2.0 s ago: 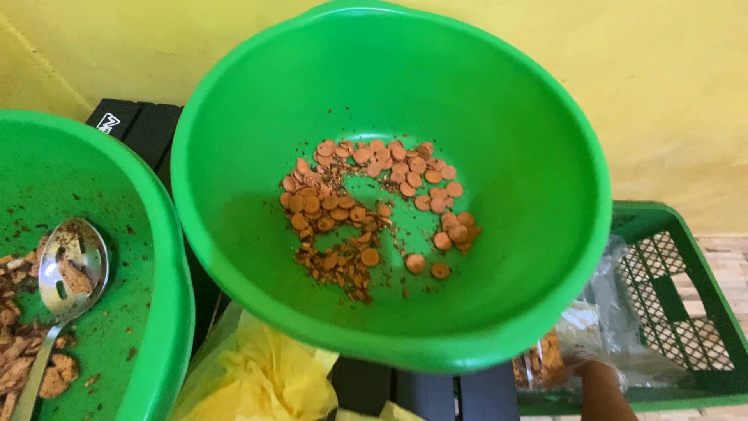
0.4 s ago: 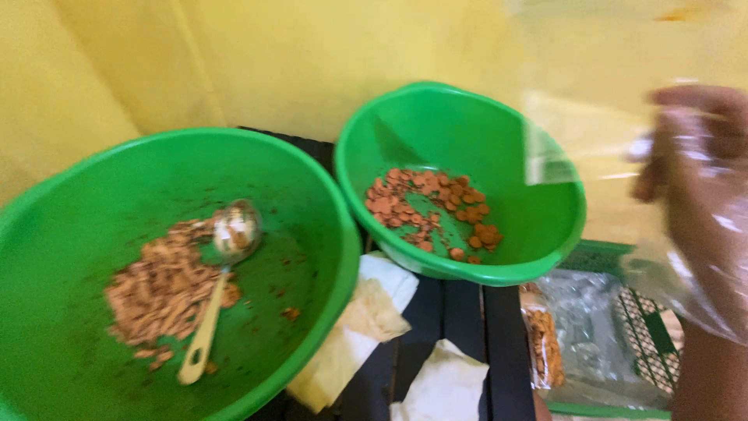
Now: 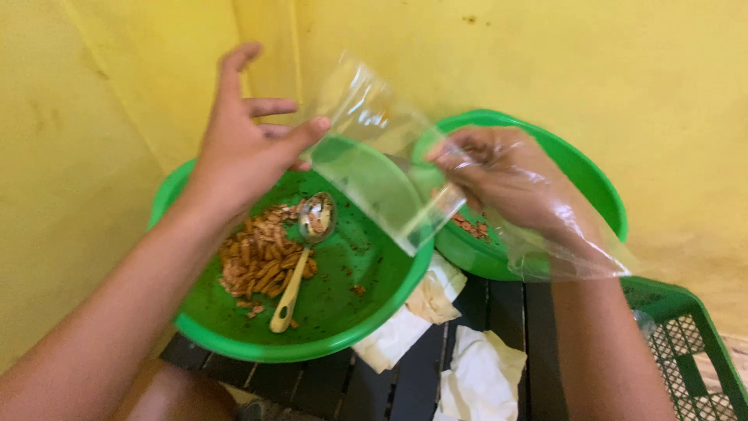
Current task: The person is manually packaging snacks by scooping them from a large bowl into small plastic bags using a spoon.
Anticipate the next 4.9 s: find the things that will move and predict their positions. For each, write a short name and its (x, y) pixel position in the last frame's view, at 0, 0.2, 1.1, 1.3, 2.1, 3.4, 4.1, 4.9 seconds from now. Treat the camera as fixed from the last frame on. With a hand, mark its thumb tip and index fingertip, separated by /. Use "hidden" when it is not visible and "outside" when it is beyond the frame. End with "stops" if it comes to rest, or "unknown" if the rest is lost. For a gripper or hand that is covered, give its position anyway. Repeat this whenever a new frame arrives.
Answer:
clear zip plastic bag: (380, 158) (371, 159) (389, 149) (396, 155) (600, 141) (414, 149) (365, 149) (345, 151)
clear zip plastic bag: (380, 158) (372, 159) (381, 151) (379, 156) (407, 368) (395, 362) stops
left hand: (325, 121)/(260, 50) (316, 122)/(306, 88) (369, 99)/(358, 87) (361, 93)/(358, 90) outside/(400, 403) (378, 178)/(378, 180) (362, 176)/(356, 173) (343, 144)/(327, 167)
right hand: (432, 154)/(430, 170) (417, 162)/(419, 169) (392, 108)/(412, 87) (422, 98)/(425, 91) (702, 93)/(679, 91) (422, 114)/(434, 114) (350, 154)/(343, 152) (338, 158)/(329, 155)

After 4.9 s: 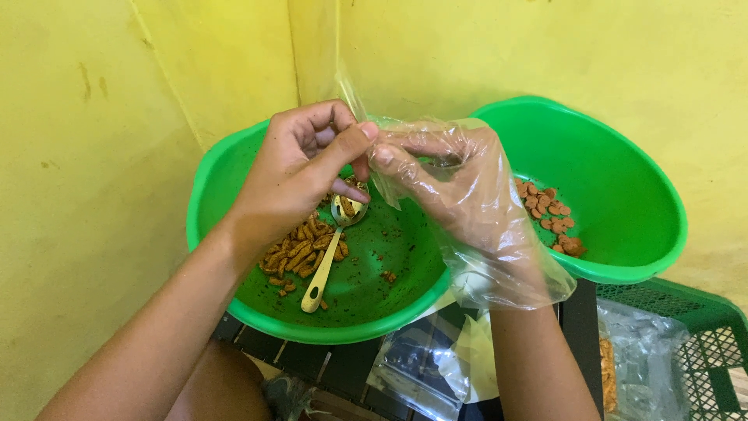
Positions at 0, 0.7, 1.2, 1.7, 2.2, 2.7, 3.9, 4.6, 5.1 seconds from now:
left hand: (377, 132)/(357, 159) (375, 138)/(350, 164) (374, 140)/(354, 164) (377, 143)/(361, 165) (374, 140)/(361, 163) (371, 141)/(359, 164) (360, 139)/(369, 163) (364, 146)/(363, 168) (364, 149)/(368, 170)
right hand: (372, 151)/(361, 145) (373, 153)/(362, 160) (370, 149)/(355, 153) (383, 150)/(364, 152) (370, 152)/(362, 144) (371, 151)/(360, 159) (365, 157)/(361, 146) (364, 164)/(366, 146) (366, 162)/(365, 152)

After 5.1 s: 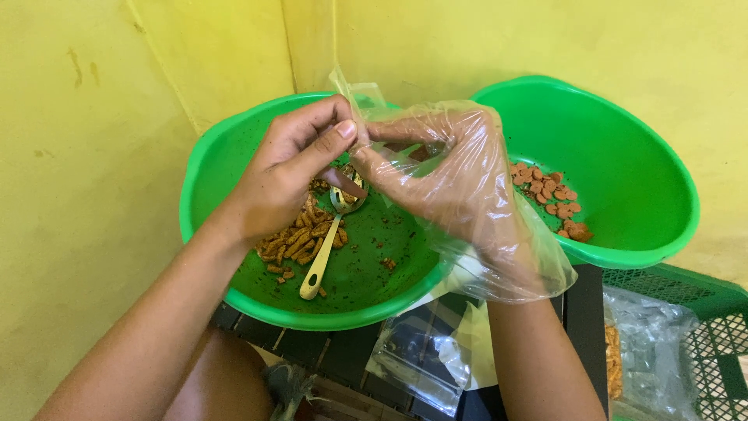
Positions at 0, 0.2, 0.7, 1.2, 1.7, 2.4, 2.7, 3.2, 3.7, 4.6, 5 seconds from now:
clear zip plastic bag: (366, 126) (367, 125) (366, 125) (353, 100) (362, 105) (387, 68) (419, 111) (402, 122) (390, 150) (363, 157) (285, 135)
left hand: (354, 128)/(359, 151) (356, 131)/(350, 152) (357, 128)/(355, 152) (380, 129)/(338, 157) (355, 140)/(341, 179) (364, 146)/(335, 179) (414, 191)/(441, 59) (405, 172)/(427, 71) (396, 207)/(401, 116) (380, 198)/(389, 106) (317, 176)/(304, 90)
right hand: (356, 141)/(355, 131) (358, 144)/(354, 132) (365, 142)/(347, 142) (362, 133)/(347, 132) (356, 150)/(363, 152) (392, 124)/(390, 133) (406, 115)/(417, 127) (418, 129)/(445, 129) (400, 146)/(385, 139) (391, 155)/(397, 171) (356, 157)/(350, 155)

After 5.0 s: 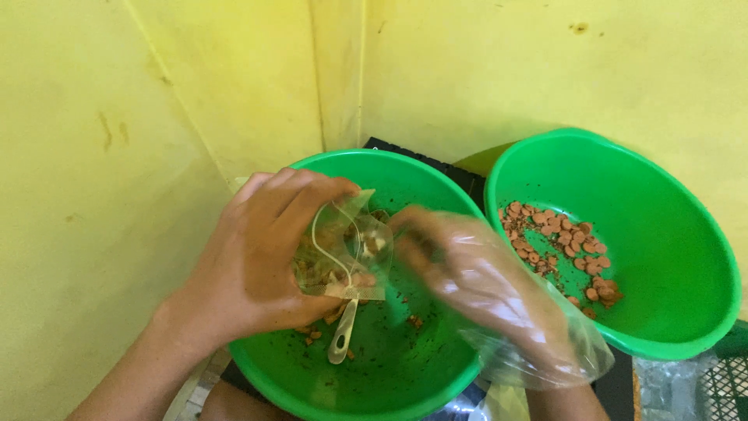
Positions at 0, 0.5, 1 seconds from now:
clear zip plastic bag: (333, 246) (314, 250) (325, 269)
metal slotted spoon: (356, 292) (371, 282) (398, 258)
left hand: (365, 288)/(353, 197) (355, 283)/(327, 190) (371, 302)/(334, 203)
right hand: (398, 246)/(389, 238) (384, 349)/(375, 349) (431, 274)/(415, 242)

